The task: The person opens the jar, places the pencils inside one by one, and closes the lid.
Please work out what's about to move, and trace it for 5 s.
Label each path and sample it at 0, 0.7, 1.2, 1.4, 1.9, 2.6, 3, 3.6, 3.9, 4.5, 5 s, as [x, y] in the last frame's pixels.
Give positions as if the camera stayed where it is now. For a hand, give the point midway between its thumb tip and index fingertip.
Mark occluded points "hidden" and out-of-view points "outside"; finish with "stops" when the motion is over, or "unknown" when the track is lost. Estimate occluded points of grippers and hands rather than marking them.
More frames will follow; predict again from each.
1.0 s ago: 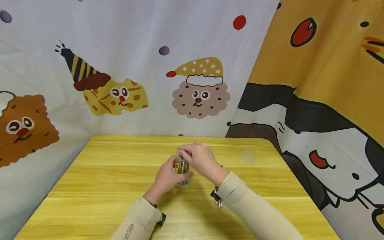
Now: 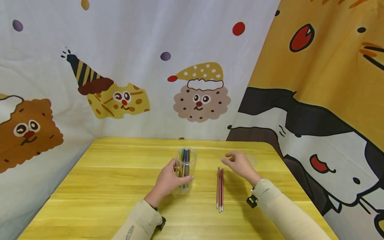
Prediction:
red pencil: [223, 189] [223, 189] [223, 189] [226, 188] [248, 194] [245, 179] [235, 155] [219, 124] [206, 131] [197, 149] [196, 157]
right hand: [224, 158] [224, 169] [225, 171] [228, 171] [240, 175] [237, 164] [235, 135] [229, 107] [210, 114] [195, 132] [192, 138]

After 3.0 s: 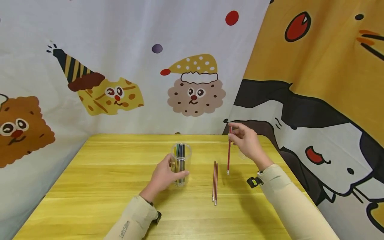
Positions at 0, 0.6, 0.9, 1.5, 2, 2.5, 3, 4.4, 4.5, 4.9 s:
red pencil: [229, 150] [209, 120] [196, 127] [189, 145] [188, 153] [187, 158] [187, 161] stops
right hand: [229, 130] [222, 101] [202, 109] [188, 128] [186, 134] [184, 140] [185, 142] [183, 148] [183, 148] [186, 145]

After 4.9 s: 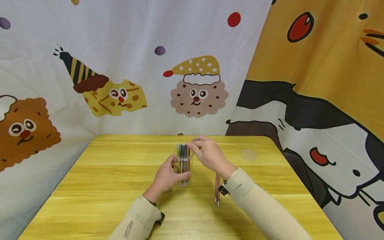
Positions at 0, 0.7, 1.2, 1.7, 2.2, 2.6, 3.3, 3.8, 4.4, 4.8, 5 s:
red pencil: [218, 185] [218, 185] [218, 185] [218, 185] [219, 185] [231, 185] [241, 178] [223, 147] [194, 145] [186, 156] [184, 162]
right hand: [188, 146] [188, 146] [194, 139] [219, 162] [220, 169] [225, 168] [233, 168] [223, 136] [201, 127] [189, 139] [186, 144]

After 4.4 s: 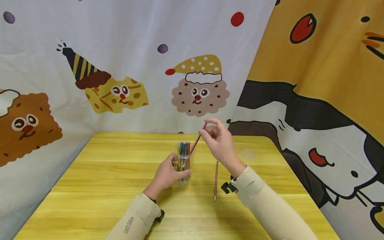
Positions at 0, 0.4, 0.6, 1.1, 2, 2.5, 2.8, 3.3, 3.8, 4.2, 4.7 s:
red pencil: [196, 143] [187, 155] [185, 160] [184, 163] [184, 163] [184, 163] [183, 163] [182, 164] hidden hidden hidden
right hand: [203, 126] [190, 137] [187, 142] [186, 146] [185, 145] [185, 148] [183, 149] [192, 138] [219, 156] [213, 164] [212, 166]

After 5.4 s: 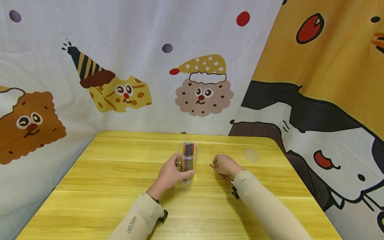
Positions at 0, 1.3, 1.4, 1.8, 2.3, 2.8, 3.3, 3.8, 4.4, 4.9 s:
red pencil: [225, 176] [204, 131] [204, 133] [198, 145] [185, 162] stops
right hand: [215, 168] [220, 119] [219, 120] [208, 128] [189, 144] [189, 146] [189, 146] [188, 151] [187, 146] [235, 144]

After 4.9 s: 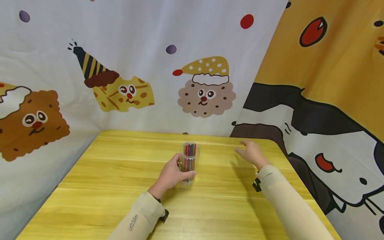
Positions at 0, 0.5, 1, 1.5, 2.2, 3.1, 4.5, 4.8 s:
clear round plastic lid: [253, 157] [253, 157] [253, 157] [250, 158] [204, 132] [191, 148] stops
right hand: [237, 146] [251, 157] [252, 158] [249, 155] [202, 134] [189, 152] [187, 148] [187, 148]

